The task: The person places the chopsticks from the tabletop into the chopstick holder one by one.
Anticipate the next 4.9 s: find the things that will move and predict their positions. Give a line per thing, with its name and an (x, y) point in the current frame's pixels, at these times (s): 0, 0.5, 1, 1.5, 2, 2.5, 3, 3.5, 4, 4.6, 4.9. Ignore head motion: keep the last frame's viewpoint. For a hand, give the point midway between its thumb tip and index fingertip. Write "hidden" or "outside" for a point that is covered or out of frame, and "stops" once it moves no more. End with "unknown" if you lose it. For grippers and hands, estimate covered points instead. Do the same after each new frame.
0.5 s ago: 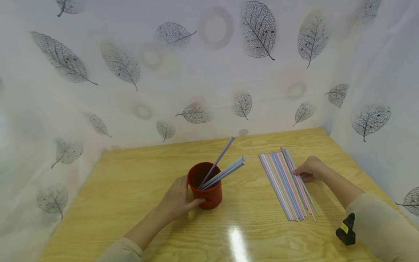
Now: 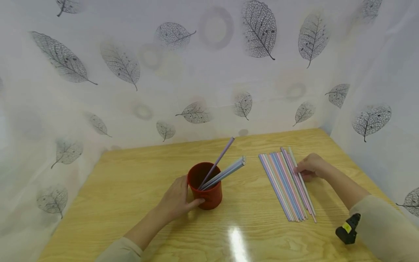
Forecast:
pale green chopstick: (302, 180) (291, 173) (273, 160) (258, 157) (247, 149) (241, 142) (227, 152) (221, 163) stops
right hand: (296, 173) (286, 162) (271, 154) (262, 145) (260, 135) (244, 136) (228, 151) (220, 162) (225, 165) (244, 159) (254, 159)

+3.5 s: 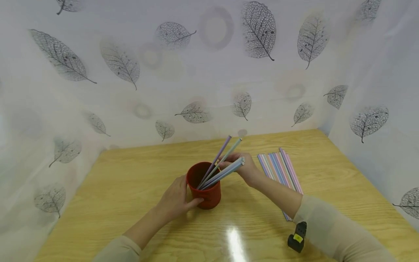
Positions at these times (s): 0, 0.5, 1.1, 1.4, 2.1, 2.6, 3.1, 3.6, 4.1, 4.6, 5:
pink chopstick: (299, 188) (299, 188) (299, 188) (299, 188) (299, 188) (299, 188) (299, 188) (297, 188) (299, 184) (285, 174) (274, 159)
right hand: (220, 162) (224, 164) (243, 159) (253, 159) (278, 164) (293, 174) (292, 177) (292, 178) (292, 171) (282, 161) (274, 148)

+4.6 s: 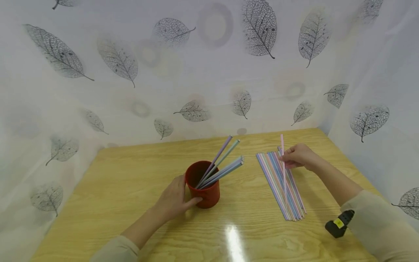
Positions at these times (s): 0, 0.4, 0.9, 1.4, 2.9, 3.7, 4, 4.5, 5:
pink chopstick: (284, 173) (273, 159) (266, 136) (254, 136) (224, 166) stops
right hand: (281, 160) (274, 147) (269, 131) (261, 127) (228, 166) (244, 165) (256, 166) (279, 166) (287, 175)

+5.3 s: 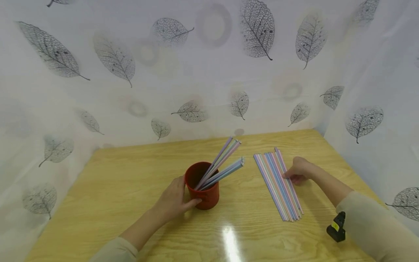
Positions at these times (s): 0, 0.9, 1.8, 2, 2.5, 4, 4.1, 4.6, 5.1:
pink chopstick: (291, 183) (289, 177) (265, 145) (263, 142) (252, 141) (220, 166) stops
right hand: (287, 178) (286, 172) (264, 143) (260, 141) (252, 139) (227, 170) (229, 170) (241, 164) (261, 160)

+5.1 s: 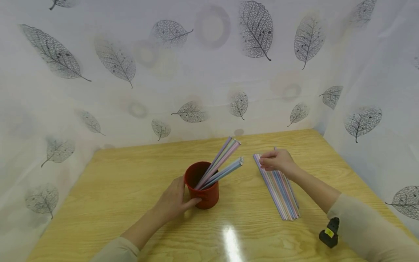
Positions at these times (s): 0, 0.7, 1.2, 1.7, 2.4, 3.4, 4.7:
purple chopstick: (287, 180) (287, 180) (287, 180) (287, 178) (287, 172) (257, 142) (221, 136)
right hand: (260, 160) (279, 166) (284, 174) (284, 175) (283, 169) (256, 142) (220, 140)

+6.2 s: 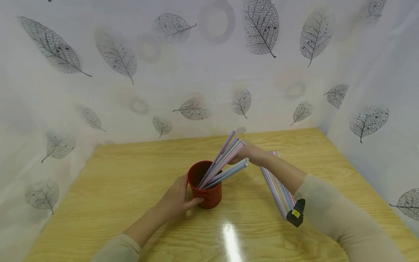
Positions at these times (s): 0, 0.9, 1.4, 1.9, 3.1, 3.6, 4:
right hand: (226, 159) (258, 159) (276, 165) (284, 173) (285, 174) (282, 171) (279, 167)

